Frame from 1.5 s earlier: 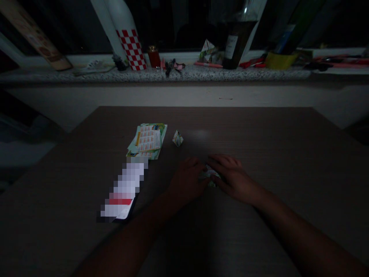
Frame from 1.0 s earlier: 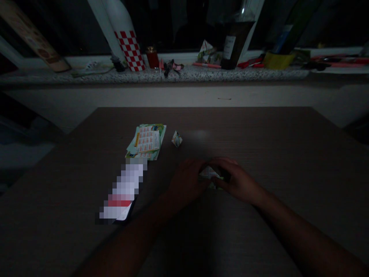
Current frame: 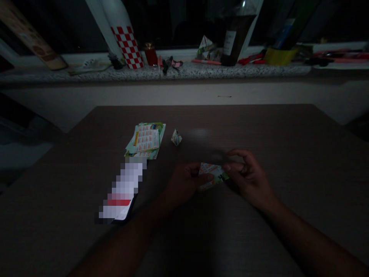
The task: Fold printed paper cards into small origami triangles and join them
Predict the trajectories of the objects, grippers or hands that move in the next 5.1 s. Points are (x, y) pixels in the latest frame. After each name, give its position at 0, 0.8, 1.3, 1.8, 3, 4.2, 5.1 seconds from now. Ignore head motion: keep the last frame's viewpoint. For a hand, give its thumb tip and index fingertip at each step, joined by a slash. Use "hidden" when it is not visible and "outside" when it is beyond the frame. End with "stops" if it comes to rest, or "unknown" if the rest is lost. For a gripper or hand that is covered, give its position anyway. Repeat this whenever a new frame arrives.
folded printed paper triangle: (212, 175) (211, 175) (211, 179) (212, 180) (212, 180) (224, 172) (222, 174)
left hand: (215, 178)/(214, 173) (213, 178)/(212, 178) (216, 182)/(215, 176) (215, 182)/(215, 176) (214, 183)/(211, 175) (207, 173)/(208, 171) (209, 171)/(209, 179)
right hand: (226, 167)/(227, 157) (223, 170)/(222, 176) (225, 173)/(232, 187) (224, 173)/(234, 191) (226, 174)/(236, 189) (221, 174)/(219, 174) (218, 177)/(214, 175)

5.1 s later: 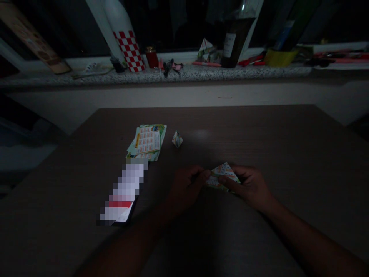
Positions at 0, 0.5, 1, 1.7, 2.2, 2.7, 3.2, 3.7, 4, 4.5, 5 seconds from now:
folded printed paper triangle: (223, 176) (216, 168) (216, 169) (216, 168) (217, 169) (217, 169) (216, 169) (227, 181) (211, 170) (212, 175) (210, 177)
left hand: (210, 172)/(210, 181) (205, 165)/(205, 173) (206, 165)/(205, 176) (204, 166)/(204, 176) (204, 167)/(204, 175) (204, 168)/(204, 175) (203, 166)/(203, 174) (208, 172)/(210, 182) (211, 179)/(218, 173) (192, 182)/(203, 168) (204, 187)/(206, 176)
right hand: (219, 179)/(215, 177) (217, 169)/(211, 169) (217, 170)/(211, 168) (218, 170)/(212, 169) (217, 170)/(211, 169) (217, 171)/(213, 171) (221, 167)/(214, 171) (224, 180)/(215, 165) (221, 171)/(214, 173) (222, 168)/(215, 158) (221, 188)/(214, 180)

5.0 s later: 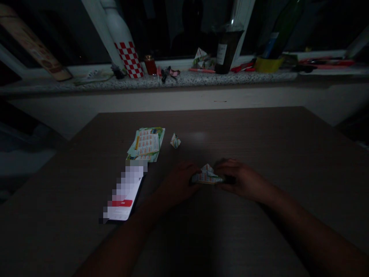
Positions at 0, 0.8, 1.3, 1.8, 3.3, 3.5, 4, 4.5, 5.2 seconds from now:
folded printed paper triangle: (208, 175) (206, 173) (206, 172) (206, 172) (213, 166) (212, 168) (211, 170) (212, 172) (214, 171)
left hand: (202, 185)/(203, 175) (206, 186)/(208, 181) (203, 177)/(208, 175) (203, 175)/(207, 173) (211, 173)/(213, 178) (211, 174)/(211, 179) (209, 174)/(209, 182) (209, 175)/(208, 183) (194, 162)/(196, 167)
right hand: (217, 186)/(211, 178) (216, 184)/(209, 185) (213, 177)/(207, 176) (213, 174)/(205, 174) (218, 165)/(222, 160) (216, 167)/(221, 161) (214, 172)/(219, 165) (212, 175)/(217, 164) (213, 173)/(221, 163)

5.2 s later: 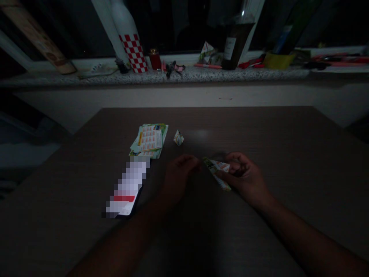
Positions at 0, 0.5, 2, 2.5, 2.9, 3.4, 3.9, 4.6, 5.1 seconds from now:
folded printed paper triangle: (218, 170) (218, 173) (214, 179) (216, 181) (215, 184) (220, 174) stops
left hand: (198, 160)/(199, 164) (206, 163)/(207, 169) (207, 179)/(209, 186) (203, 184)/(205, 189) (201, 191)/(203, 195) (206, 183)/(208, 175) (206, 171)/(199, 171) (209, 173)/(209, 178) (212, 173)/(203, 187)
right hand: (218, 172)/(226, 161) (216, 176)/(224, 166) (225, 181)/(219, 179) (224, 184)/(217, 177) (223, 188)/(216, 181) (225, 177)/(227, 166) stops

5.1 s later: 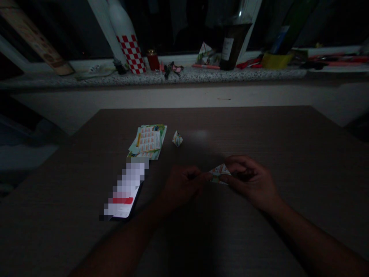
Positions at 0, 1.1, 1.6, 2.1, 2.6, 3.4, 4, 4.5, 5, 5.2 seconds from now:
folded printed paper triangle: (220, 174) (216, 164) (221, 163) (220, 166) (219, 169) (210, 174) (211, 179) (211, 185) (211, 184) (210, 181)
left hand: (211, 174)/(202, 188) (215, 177)/(213, 197) (216, 179)/(212, 194) (214, 181)/(208, 193) (216, 181)/(212, 188) (211, 177)/(211, 187) (206, 182)/(211, 180) (202, 187)/(207, 188) (209, 188)/(208, 191) (208, 185)/(210, 187)
right hand: (222, 177)/(225, 164) (216, 180)/(221, 185) (216, 182)/(222, 183) (225, 171)/(232, 176) (228, 169)/(233, 172) (232, 169)/(233, 167) (232, 177)/(225, 177) (224, 189)/(216, 188) (223, 189)/(216, 184) (220, 186)/(216, 181)

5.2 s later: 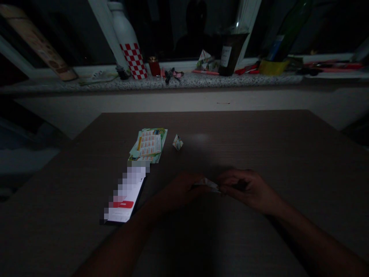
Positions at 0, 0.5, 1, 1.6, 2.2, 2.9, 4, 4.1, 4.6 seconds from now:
folded printed paper triangle: (210, 185) (211, 176) (211, 178) (207, 171) (213, 164) (209, 167) (203, 175) stops
left hand: (208, 189)/(210, 191) (213, 189)/(217, 178) (210, 189)/(215, 189) (207, 179)/(207, 165) (203, 169)/(206, 172) (204, 171)/(208, 175) (210, 176)/(210, 184) (210, 177)/(210, 184) (213, 179)/(212, 187)
right hand: (221, 190)/(217, 185) (219, 182)/(222, 176) (218, 185)/(223, 179) (221, 180)/(218, 177) (228, 170)/(233, 165) (221, 174)/(221, 168) (216, 179)/(212, 178) (215, 179)/(212, 180) (217, 178)/(219, 190)

